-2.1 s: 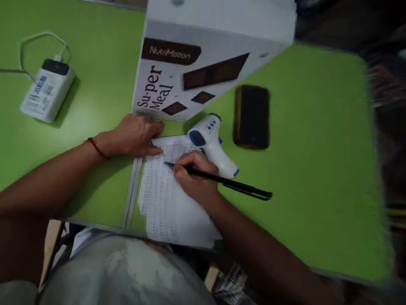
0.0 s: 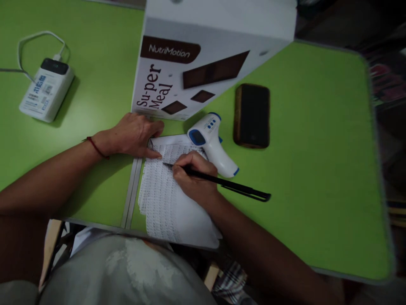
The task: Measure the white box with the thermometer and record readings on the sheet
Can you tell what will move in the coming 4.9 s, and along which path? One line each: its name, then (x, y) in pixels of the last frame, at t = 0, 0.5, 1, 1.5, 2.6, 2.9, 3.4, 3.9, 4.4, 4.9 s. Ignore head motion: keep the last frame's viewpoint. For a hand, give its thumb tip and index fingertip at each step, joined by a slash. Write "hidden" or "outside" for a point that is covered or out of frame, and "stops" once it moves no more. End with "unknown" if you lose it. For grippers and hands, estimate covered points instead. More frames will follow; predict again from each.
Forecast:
black pen: (217, 180) (219, 180) (220, 181) (224, 179) (219, 181) (220, 181) (221, 182) (223, 182) (206, 188) (211, 206)
white and blue infrared thermometer: (213, 143) (213, 143) (213, 143) (213, 143) (213, 143) (213, 143) (213, 143) (213, 143) (213, 143) (207, 131)
left hand: (159, 155)/(153, 138) (160, 156)/(152, 138) (158, 155)/(152, 138) (159, 155)/(152, 138) (157, 155)/(152, 137) (156, 155)/(152, 137) (157, 154)/(152, 137) (158, 155)/(153, 138) (160, 151)/(151, 138) (157, 129)/(146, 132)
right hand: (175, 168)/(178, 171) (176, 168)/(179, 171) (176, 168)/(180, 171) (179, 166)/(183, 172) (177, 167)/(179, 172) (176, 169)/(179, 173) (177, 169)/(181, 173) (178, 168)/(183, 174) (181, 164)/(172, 166) (195, 150)/(191, 140)

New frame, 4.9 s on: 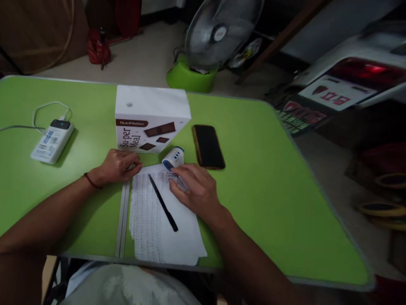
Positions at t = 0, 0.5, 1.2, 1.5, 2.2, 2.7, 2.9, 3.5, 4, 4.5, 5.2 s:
black pen: (162, 203) (162, 203) (162, 203) (162, 203) (162, 203) (162, 203) (162, 203) (162, 203) (162, 203) (162, 205) (191, 201)
white and blue infrared thermometer: (176, 164) (179, 162) (175, 169) (172, 166) (170, 167) (170, 167) (170, 167) (168, 168) (186, 169) (189, 174) (189, 174)
white NutriMotion Super Meal box: (150, 119) (152, 130) (155, 142) (156, 141) (156, 141) (156, 142) (157, 142) (157, 139) (152, 124) (160, 116) (160, 116)
right hand: (171, 178)/(167, 171) (176, 170)/(182, 161) (161, 175)/(162, 177) (158, 170)/(157, 173) (158, 171)/(153, 175) (159, 171)/(153, 177) (159, 171)/(153, 178) (158, 173)/(156, 174) (175, 177)/(184, 169) (152, 196)/(153, 189) (171, 184)/(161, 182)

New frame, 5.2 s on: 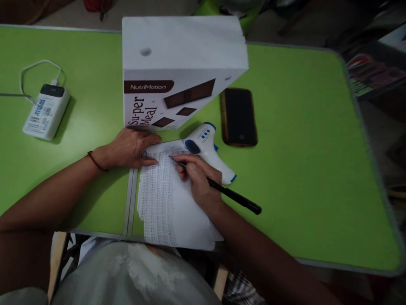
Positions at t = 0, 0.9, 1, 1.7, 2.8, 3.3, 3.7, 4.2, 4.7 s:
black pen: (214, 184) (208, 174) (208, 174) (208, 175) (211, 176) (214, 176) (209, 176) stops
right hand: (186, 162)/(173, 161) (177, 165)/(175, 170) (177, 166)/(175, 170) (177, 166)/(178, 170) stops

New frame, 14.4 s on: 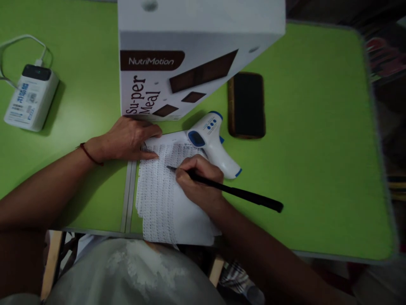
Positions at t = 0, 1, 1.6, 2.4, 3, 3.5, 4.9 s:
black pen: (225, 187) (221, 196) (176, 197) stops
white and blue infrared thermometer: (213, 142) (213, 142) (202, 137) (206, 129) (203, 132) (203, 133) (205, 139)
white NutriMotion Super Meal box: (190, 45) (190, 45) (170, 61) (176, 93) (179, 93) (180, 91) (182, 56)
left hand: (161, 159)/(155, 138) (163, 147)/(159, 136) (143, 118)/(128, 69) (150, 124)/(137, 92) (148, 129)/(140, 91) (149, 128)/(141, 91) (146, 109)/(125, 70)
right hand: (178, 170)/(182, 176) (182, 167)/(178, 170) (193, 147)/(207, 131) (184, 142)/(174, 147) (183, 148)/(170, 150) (182, 146)/(173, 151) (193, 149)/(204, 135)

